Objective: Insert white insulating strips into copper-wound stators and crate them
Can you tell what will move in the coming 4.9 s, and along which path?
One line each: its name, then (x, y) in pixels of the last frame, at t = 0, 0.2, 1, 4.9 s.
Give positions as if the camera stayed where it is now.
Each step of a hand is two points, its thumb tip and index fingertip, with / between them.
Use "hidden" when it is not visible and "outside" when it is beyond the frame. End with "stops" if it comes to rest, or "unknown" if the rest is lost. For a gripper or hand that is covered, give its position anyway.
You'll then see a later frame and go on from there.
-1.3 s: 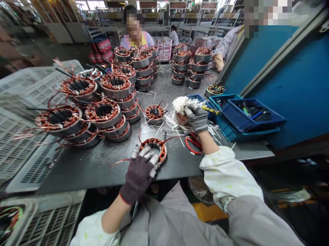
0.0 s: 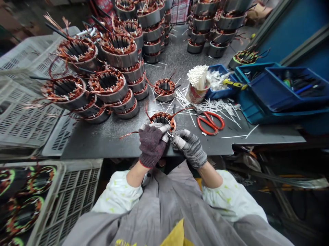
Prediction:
left hand: (166, 134)/(169, 126) (169, 138)/(172, 130) (169, 140)/(173, 130) unknown

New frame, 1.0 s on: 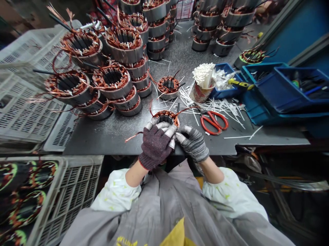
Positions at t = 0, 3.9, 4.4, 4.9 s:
copper-wound stator: (166, 123) hidden (157, 112) (159, 111)

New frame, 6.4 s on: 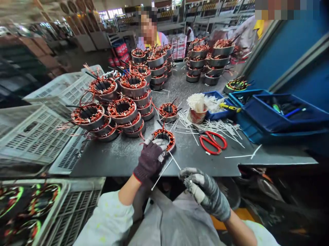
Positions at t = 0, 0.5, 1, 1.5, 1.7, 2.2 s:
white insulating strip: (175, 161) (169, 150) (169, 150) (168, 141) (171, 147) (172, 147)
left hand: (164, 151)/(169, 147) (165, 148)/(164, 140) (166, 146)/(162, 135) (167, 145)/(163, 135) (168, 145)/(169, 141) (168, 149)/(171, 144)
right hand: (191, 182)/(187, 183) (176, 159)/(172, 158) (177, 161)/(172, 162) (174, 159)/(171, 159) (174, 147)/(175, 149) (174, 148)/(173, 148)

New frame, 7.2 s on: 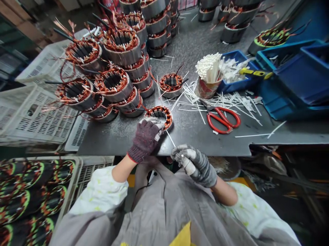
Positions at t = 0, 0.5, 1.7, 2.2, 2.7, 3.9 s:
white insulating strip: (171, 139) (172, 139) (168, 135) (167, 139) (167, 129) (166, 130)
right hand: (181, 159)/(177, 160) (181, 156)/(175, 156) (180, 146)/(175, 150) (173, 152)/(166, 151) (170, 129)/(171, 131) (168, 131)/(166, 131)

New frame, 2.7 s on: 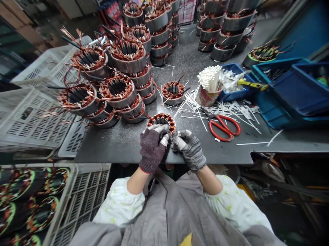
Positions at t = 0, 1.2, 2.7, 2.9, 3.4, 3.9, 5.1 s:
copper-wound stator: (161, 127) (161, 127) (162, 126) (163, 129) (167, 132) (173, 137) (171, 134)
red-handled scissors: (221, 125) (221, 125) (221, 125) (221, 125) (221, 125) (221, 125) (196, 142)
left hand: (165, 135)/(165, 128) (167, 140)/(170, 131) (169, 141)/(169, 134) (169, 142)/(169, 137) (169, 145)/(169, 141) (175, 150)/(176, 145) (170, 143)/(171, 143)
right hand: (175, 138)/(175, 139) (173, 139)/(170, 139) (169, 138)/(172, 143) (176, 132)/(179, 139) (185, 140)/(182, 145) (213, 111)/(208, 113) (190, 148)/(196, 134)

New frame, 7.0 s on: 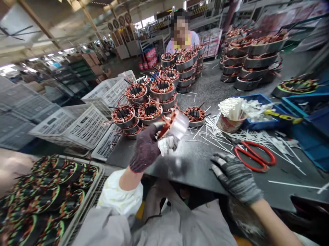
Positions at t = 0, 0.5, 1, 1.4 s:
copper-wound stator: (173, 126) (150, 99) (148, 103) (148, 103)
copper-wound stator: (195, 116) (195, 116) (198, 127) (193, 153)
left hand: (177, 136)/(172, 127) (180, 110)/(177, 95) (205, 136)/(197, 130) (181, 175)/(185, 166)

